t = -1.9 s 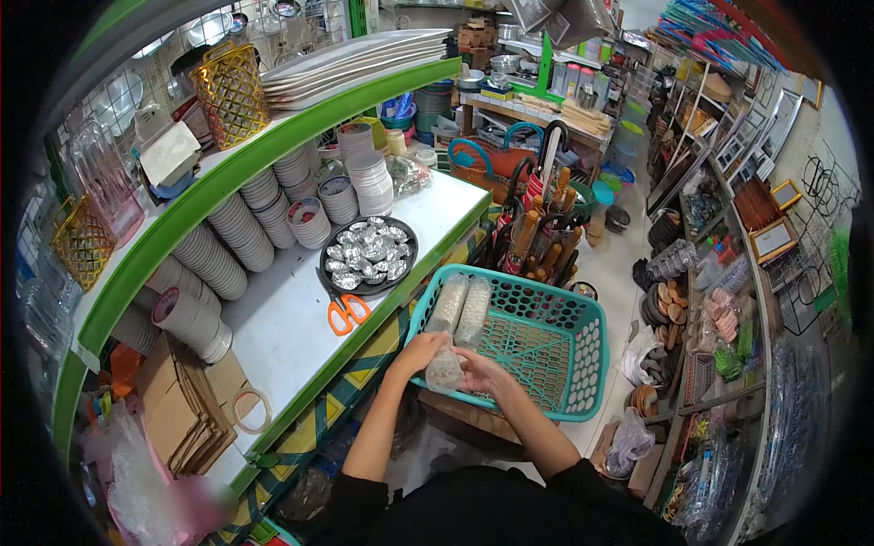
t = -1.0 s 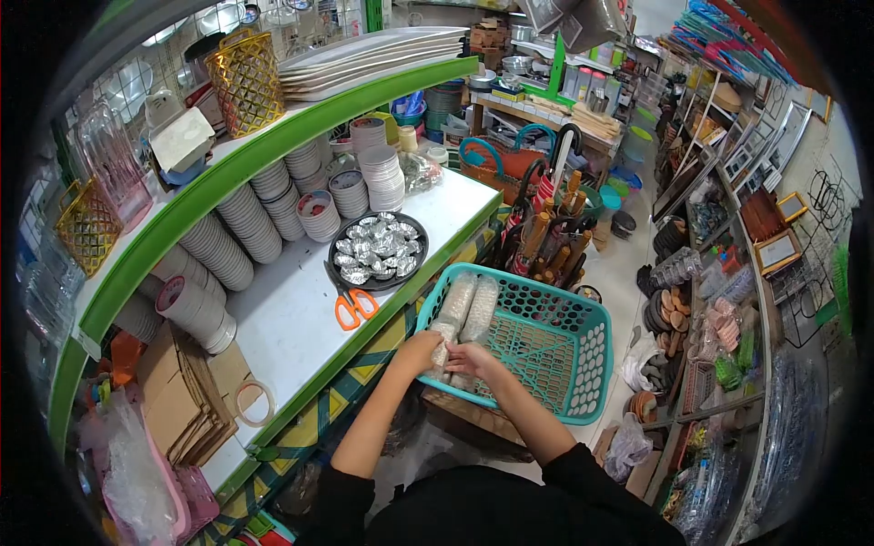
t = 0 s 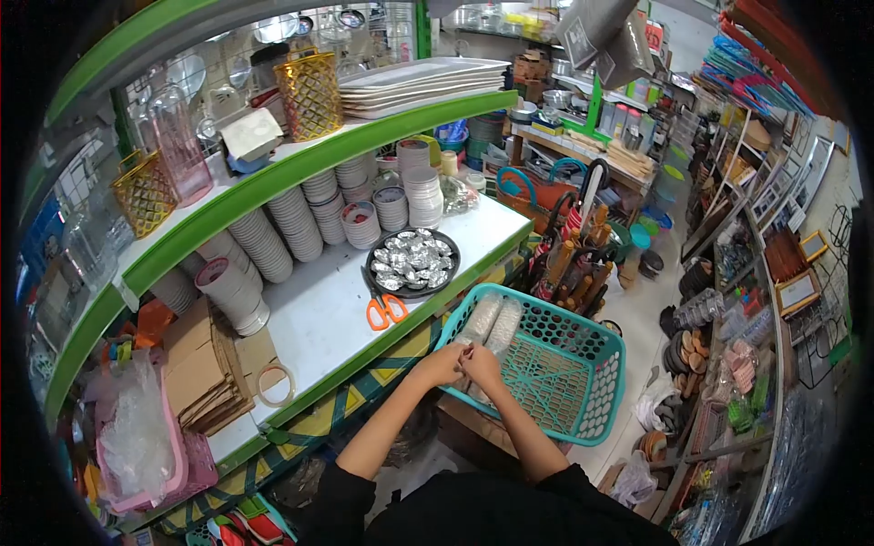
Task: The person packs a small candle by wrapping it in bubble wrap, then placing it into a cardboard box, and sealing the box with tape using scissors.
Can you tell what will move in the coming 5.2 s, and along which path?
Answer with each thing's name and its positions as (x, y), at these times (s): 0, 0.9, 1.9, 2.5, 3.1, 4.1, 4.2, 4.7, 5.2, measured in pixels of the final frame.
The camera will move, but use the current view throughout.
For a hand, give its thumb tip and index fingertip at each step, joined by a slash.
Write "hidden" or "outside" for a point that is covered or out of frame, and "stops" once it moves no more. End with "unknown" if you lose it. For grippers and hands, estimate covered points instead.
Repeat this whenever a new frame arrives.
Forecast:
roll of tape: (275, 384) (275, 384) (268, 398) (266, 391) (259, 370) (251, 371) stops
small cardboard box: (257, 355) (257, 355) (257, 359) (300, 341) (320, 343) (307, 346) stops
left hand: (461, 372)/(467, 352) (329, 372)/(315, 346) (284, 410)/(279, 405) (285, 404)/(281, 397) (280, 366)/(279, 362) (306, 357)/(298, 352) (306, 359)/(293, 356) (304, 360)/(278, 355) (306, 361)/(278, 356)
right hand: (461, 354)/(469, 353) (321, 351)/(322, 348) (255, 366)/(253, 358) (303, 359)/(303, 339) (318, 355)/(327, 333) (321, 345)/(325, 325) (318, 352)/(321, 333) (315, 359)/(315, 343) (323, 359)/(323, 350)

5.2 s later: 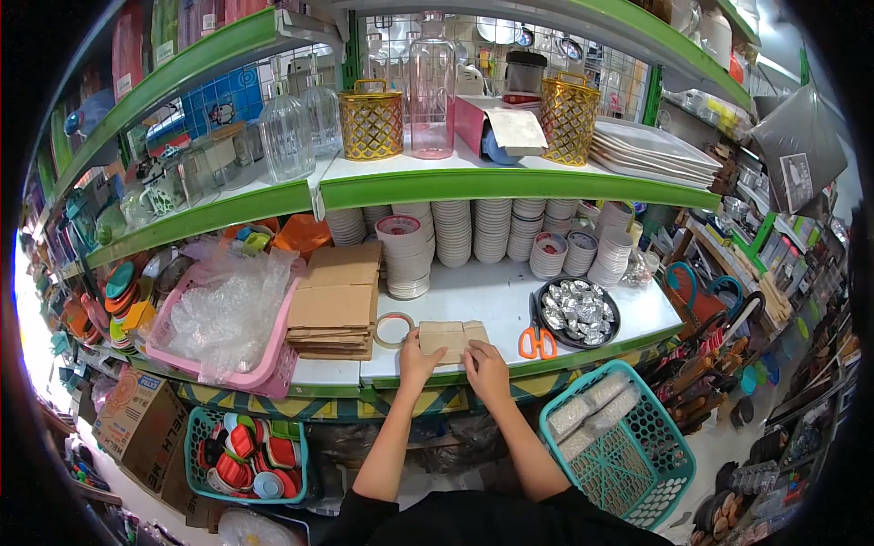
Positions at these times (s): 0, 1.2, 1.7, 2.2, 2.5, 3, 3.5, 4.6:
left hand: (443, 349)/(419, 330) (429, 342)/(421, 318) (439, 344)/(429, 314) (435, 337)/(428, 326) (434, 337)/(425, 314) (434, 339)/(431, 323) (439, 346)/(433, 325) (403, 350)/(401, 336)
right hand: (464, 356)/(468, 348) (466, 333)/(477, 307) (467, 338)/(473, 312) (470, 332)/(472, 325) (470, 334)/(473, 317) (469, 335)/(470, 323) (469, 343)/(471, 322) (463, 348)/(466, 328)

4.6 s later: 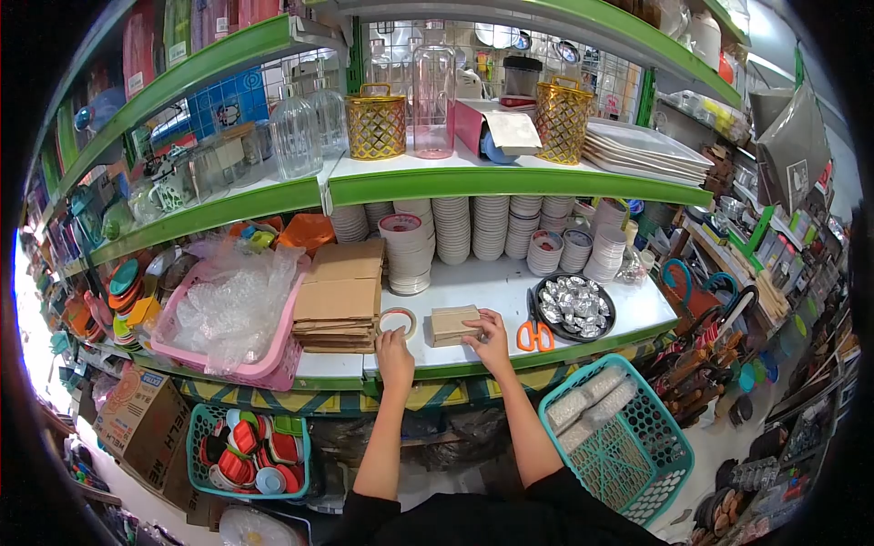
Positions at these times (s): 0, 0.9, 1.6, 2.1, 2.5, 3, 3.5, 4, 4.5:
roll of tape: (396, 324) (420, 339) (437, 346) (438, 360) (438, 372) stops
small cardboard box: (455, 325) (464, 336) stops
left hand: (405, 343)/(403, 329) (437, 349)/(432, 343) (456, 365)/(443, 345) (459, 385)/(451, 360) (458, 389)/(452, 367) (457, 392)/(438, 355) (455, 395)/(427, 348) (455, 395)/(423, 348) (451, 398)/(415, 345)
right hand: (463, 341)/(466, 321) (473, 352)/(476, 333) (461, 363)/(457, 347) (466, 373)/(462, 345) (470, 376)/(472, 357) (461, 387)/(465, 358) (465, 380)/(472, 353) (455, 386)/(464, 356) (459, 383)/(467, 355)

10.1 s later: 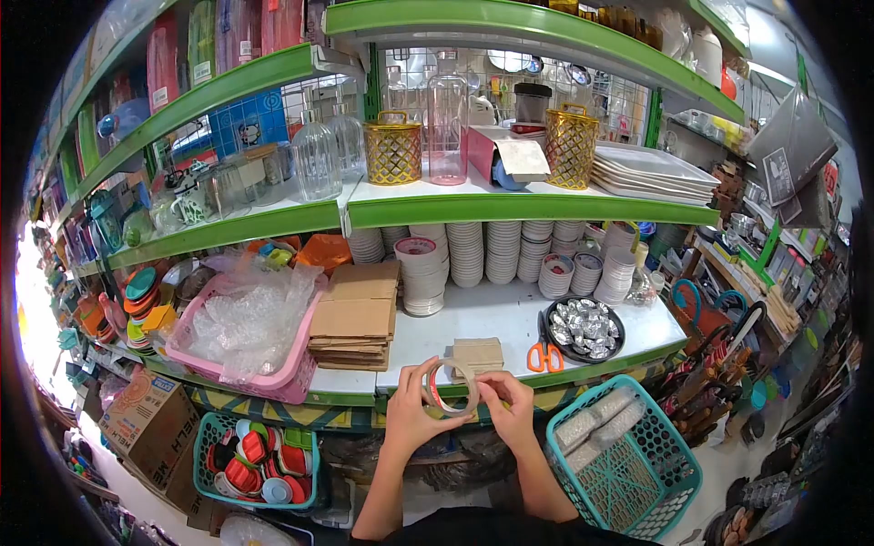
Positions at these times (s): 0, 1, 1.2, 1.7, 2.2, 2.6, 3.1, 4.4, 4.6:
roll of tape: (452, 388) (467, 406) stops
left hand: (469, 415)/(436, 361) (482, 432)/(463, 380) (484, 433)/(468, 386) (484, 412)/(470, 389) (481, 401)/(468, 378) stops
right hand: (482, 385)/(481, 376) (488, 381)/(492, 379) (489, 379)/(492, 377) (476, 368)/(480, 363) (472, 366)/(474, 362) stops

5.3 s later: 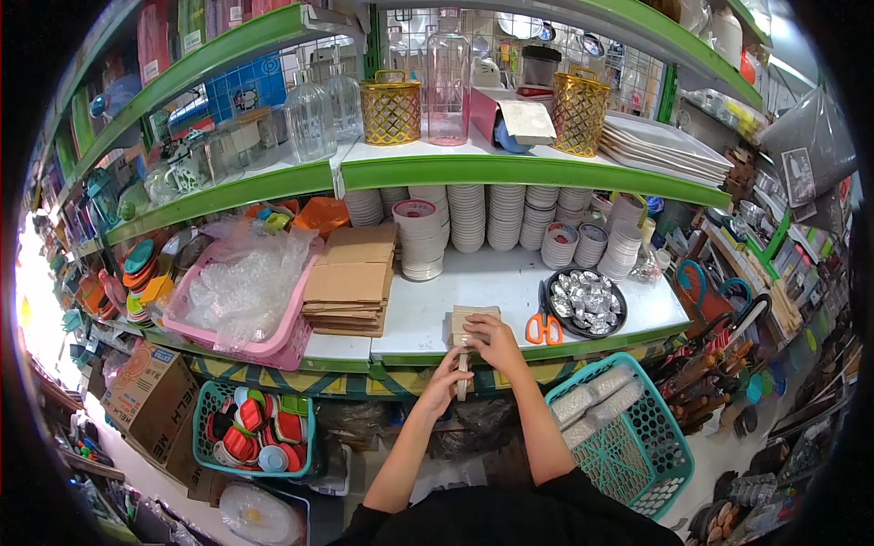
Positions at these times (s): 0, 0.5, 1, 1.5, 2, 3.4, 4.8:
orange-handled scissors: (542, 322) (542, 322) (542, 322) (542, 322) (542, 322) (528, 320) (518, 362)
right hand: (469, 342)/(467, 328) (470, 344)/(467, 326) (471, 344)/(467, 326) (466, 345)/(469, 328) (462, 335)/(466, 326) (533, 324)/(531, 316) (516, 368)/(504, 357)

